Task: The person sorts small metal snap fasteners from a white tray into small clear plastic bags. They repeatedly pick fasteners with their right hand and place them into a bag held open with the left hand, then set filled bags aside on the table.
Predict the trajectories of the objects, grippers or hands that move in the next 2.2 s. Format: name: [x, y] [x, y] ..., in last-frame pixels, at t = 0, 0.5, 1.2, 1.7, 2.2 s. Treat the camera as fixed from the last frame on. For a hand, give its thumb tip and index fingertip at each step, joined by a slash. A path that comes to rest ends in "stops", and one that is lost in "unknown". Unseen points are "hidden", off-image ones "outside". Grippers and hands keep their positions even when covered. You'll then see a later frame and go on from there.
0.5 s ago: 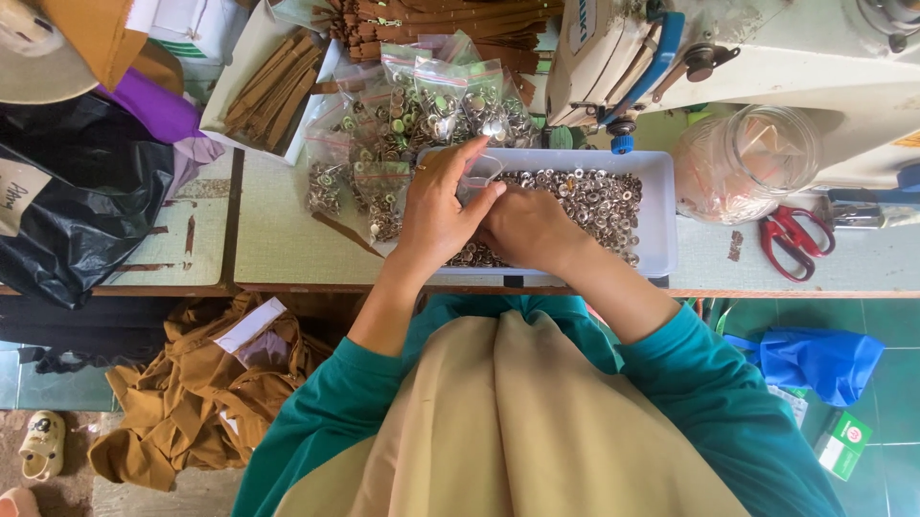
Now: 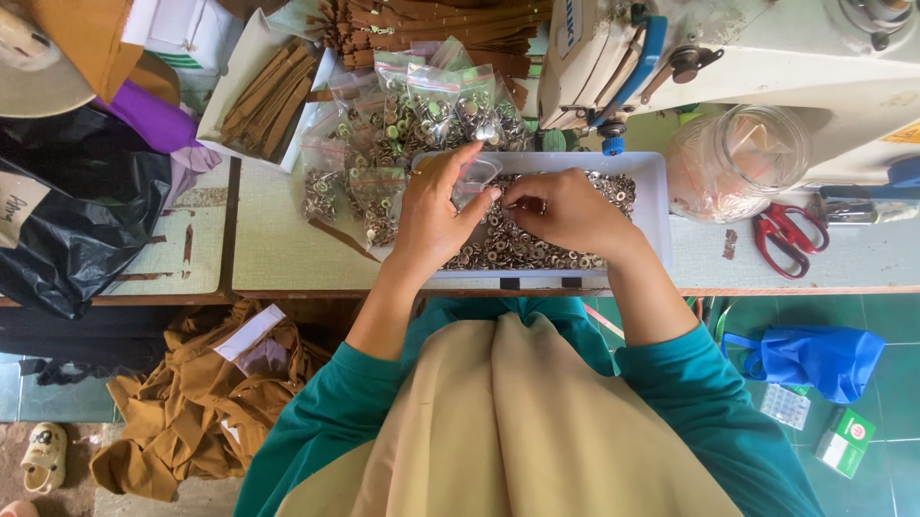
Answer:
small metal snap fastener: [507, 205] [489, 159] hidden hidden hidden
left hand: [496, 192]/[480, 144] [501, 202]/[485, 146] [484, 181]/[456, 131] [490, 184]/[466, 136] [487, 184]/[464, 136]
right hand: [517, 211]/[501, 205] [499, 167]/[489, 154] [482, 224]/[474, 226] [489, 219]/[495, 216] [477, 227]/[482, 228]

